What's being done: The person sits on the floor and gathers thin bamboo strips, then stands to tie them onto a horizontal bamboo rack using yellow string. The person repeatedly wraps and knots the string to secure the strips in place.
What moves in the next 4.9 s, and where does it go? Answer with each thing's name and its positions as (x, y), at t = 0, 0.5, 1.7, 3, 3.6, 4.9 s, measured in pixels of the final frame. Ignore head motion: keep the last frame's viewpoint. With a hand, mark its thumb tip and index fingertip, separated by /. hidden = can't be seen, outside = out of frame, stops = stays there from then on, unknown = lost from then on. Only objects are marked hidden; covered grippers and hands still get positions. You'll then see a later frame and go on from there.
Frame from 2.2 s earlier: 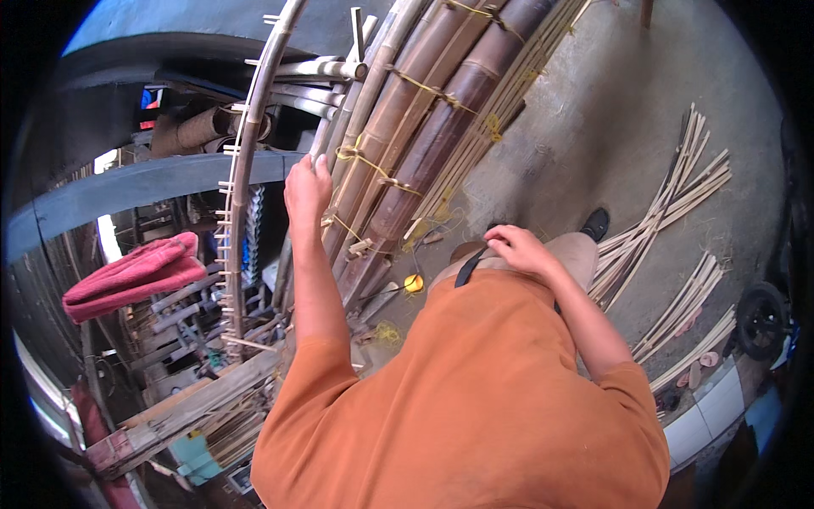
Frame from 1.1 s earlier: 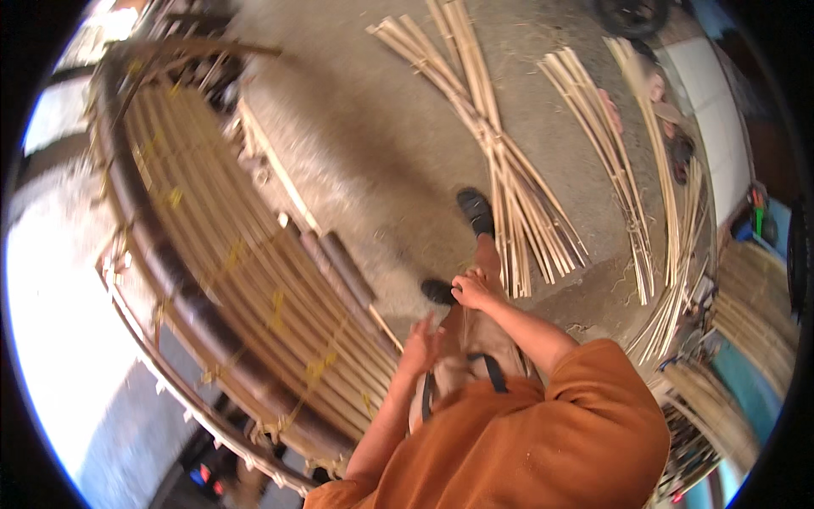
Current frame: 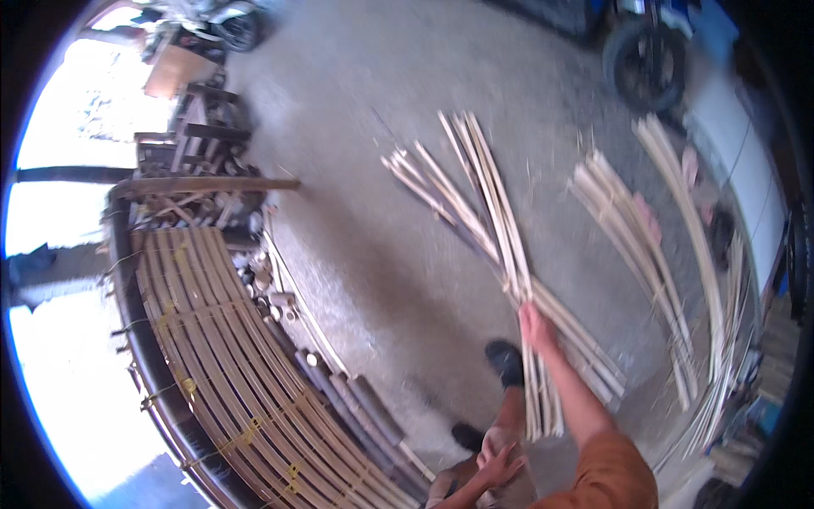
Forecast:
long dark bamboo strip: (499, 265) (394, 238) hidden (126, 451) (99, 382) (71, 335)
left hand: (522, 462)/(513, 442) (414, 451)/(422, 438) unknown
right hand: (525, 313)/(527, 311) outside/(217, 474) (67, 341)/(73, 361) (90, 338)/(92, 340) (74, 338)/(76, 335) (114, 303)/(122, 299)

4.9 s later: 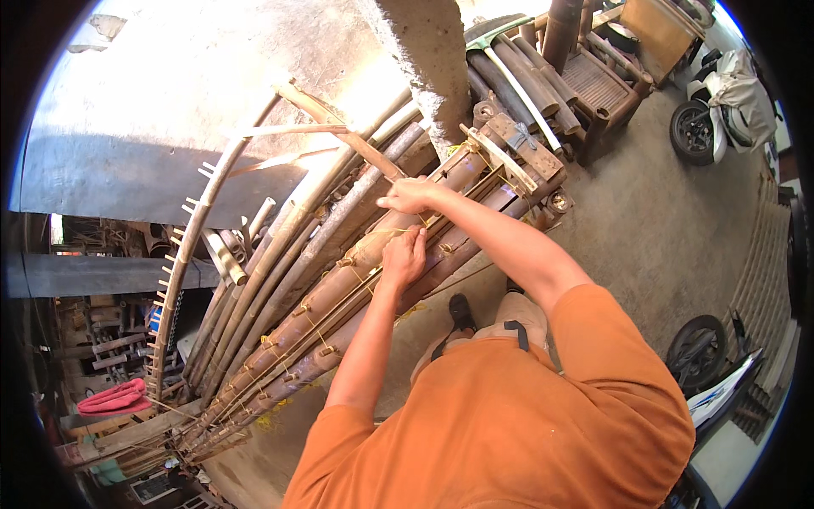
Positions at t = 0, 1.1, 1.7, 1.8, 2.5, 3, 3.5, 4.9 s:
long dark bamboo strip: (333, 318) (296, 348) stops
yellow string: (418, 221) (500, 183) (494, 199) (491, 197) (437, 225) stops
yellow string: (360, 276) (360, 276) (360, 276) (360, 276) (360, 276) (317, 308) (370, 294) (379, 276)
left hand: (421, 232)/(421, 233) (486, 198)/(475, 184) (486, 177)/(483, 182) (476, 155)/(479, 162) (355, 212)/(348, 209) (369, 285)/(370, 281) (351, 267)/(360, 267) (323, 330)/(321, 315)
right hand: (378, 191)/(389, 196) (539, 197)/(531, 197) (507, 228)/(519, 230) (512, 230)/(523, 234) (441, 313)/(435, 301) (318, 288)/(330, 286) (383, 343)/(396, 346) (359, 359)/(346, 358)

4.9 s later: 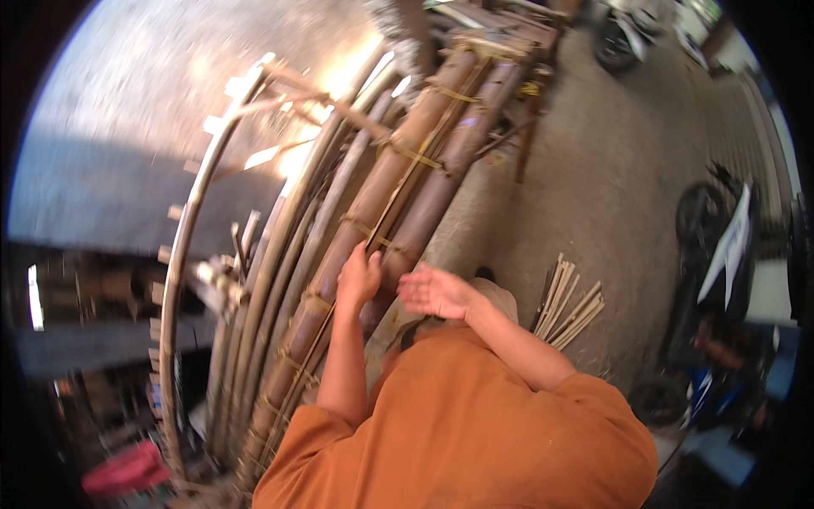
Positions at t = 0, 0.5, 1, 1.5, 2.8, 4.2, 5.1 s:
yellow string: (378, 239) (338, 280) (381, 250) (365, 214) (371, 238) stops
yellow string: hidden (300, 367) (300, 367) hidden hidden hidden (271, 403)
left hand: (373, 250)/(363, 239) (378, 245)/(367, 236) (357, 234)/(363, 236) (310, 163)/(315, 163) (340, 305)/(337, 297) (298, 260)/(300, 263) (304, 363)/(308, 358)
right hand: (426, 264)/(407, 277) (330, 243)/(337, 237) (403, 288)/(418, 293) (438, 228)/(435, 255) (403, 304)/(390, 304) (366, 366)/(375, 361) (273, 385)/(297, 389)

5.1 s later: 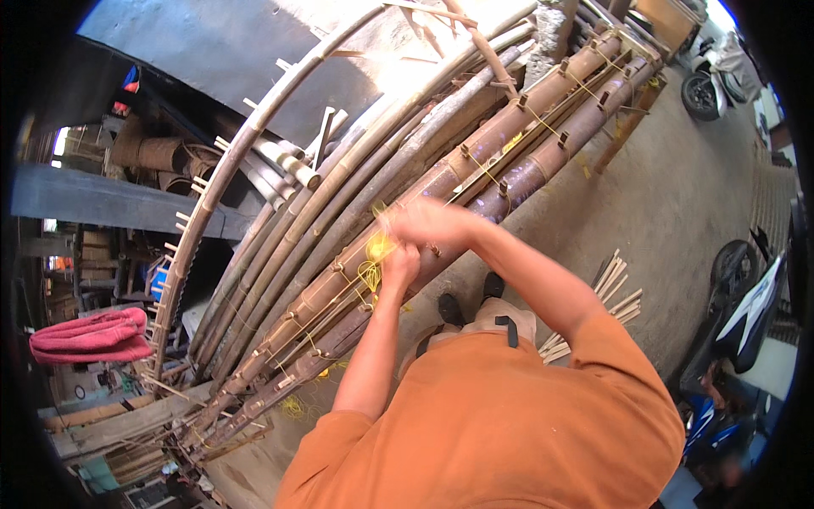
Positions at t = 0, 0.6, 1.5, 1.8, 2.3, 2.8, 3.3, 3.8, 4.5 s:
yellow string: (379, 249) (424, 231) stops
yellow string: (355, 290) (358, 292) (361, 295) (359, 282) (432, 218) stops
yellow string: (313, 344) (313, 344) (313, 344) (313, 344) (313, 344) (302, 324) (305, 324) stops
yellow string: hidden hidden (275, 353) (275, 353) (275, 353) (275, 353) (275, 353) (275, 353) (289, 367)
left hand: (414, 230)/(415, 229) (390, 177)/(390, 184) (357, 277)/(362, 277) (320, 211)/(333, 212) (295, 300)/(297, 298) (314, 320)/(320, 314) (275, 259)/(285, 257) (270, 347)/(273, 348) (286, 352)/(290, 349)
right hand: (386, 230)/(412, 246) (492, 249)/(470, 251) (349, 331)/(363, 332) (376, 340)/(394, 342) (337, 360)/(332, 361) (272, 294)/(287, 298) (326, 375)/(342, 375) (307, 377)/(302, 380) (281, 407)/(296, 406)

